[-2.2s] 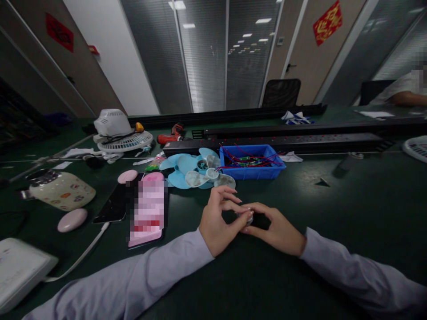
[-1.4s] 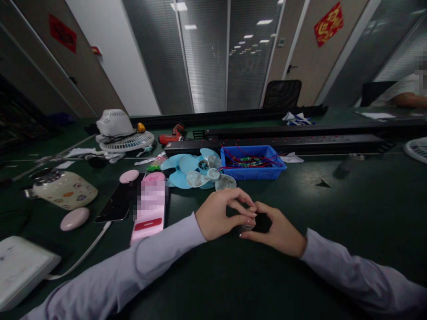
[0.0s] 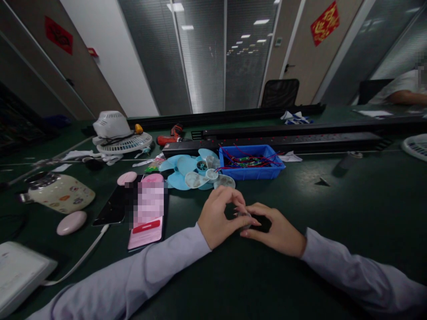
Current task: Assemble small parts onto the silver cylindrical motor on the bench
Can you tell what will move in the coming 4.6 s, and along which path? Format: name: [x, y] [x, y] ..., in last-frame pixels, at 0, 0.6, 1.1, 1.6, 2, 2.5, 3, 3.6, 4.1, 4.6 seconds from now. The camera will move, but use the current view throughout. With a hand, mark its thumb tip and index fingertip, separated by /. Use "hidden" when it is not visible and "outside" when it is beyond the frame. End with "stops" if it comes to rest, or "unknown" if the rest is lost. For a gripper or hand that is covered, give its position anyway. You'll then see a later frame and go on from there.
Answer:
tiny metal part: hidden hidden hidden [203, 254] [217, 244] [248, 211] hidden hidden hidden hidden
left hand: [255, 219]/[244, 207] [247, 214]/[251, 203] [249, 210]/[243, 196] [203, 255]/[200, 241] [215, 243]/[211, 232] [245, 213]/[237, 209] [246, 214]/[237, 203] [244, 215]/[236, 207] [245, 214]/[239, 206] [245, 214]/[245, 206]

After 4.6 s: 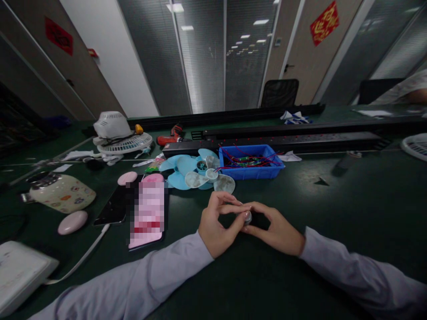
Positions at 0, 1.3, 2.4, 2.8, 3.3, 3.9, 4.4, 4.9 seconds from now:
left hand: [244, 213]/[244, 205] [251, 212]/[238, 195] [217, 262]/[209, 248] [212, 256]/[207, 242] [242, 215]/[233, 207] [243, 218]/[237, 204] [248, 228]/[235, 199] [250, 229]/[235, 204]
right hand: [241, 229]/[237, 211] [241, 230]/[237, 211] [241, 230]/[236, 210] [241, 230]/[236, 210] [241, 230]/[237, 212] [243, 229]/[237, 212] [247, 215]/[237, 207] [244, 214]/[241, 213]

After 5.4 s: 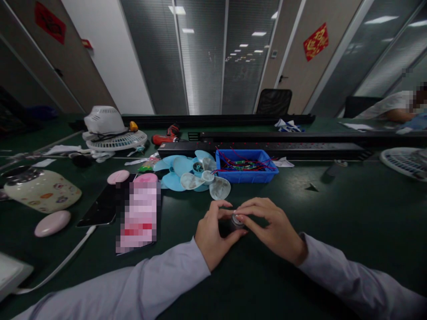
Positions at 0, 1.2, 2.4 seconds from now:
right hand: [239, 217]/[234, 215] [238, 216]/[237, 216] [283, 239]/[279, 230]

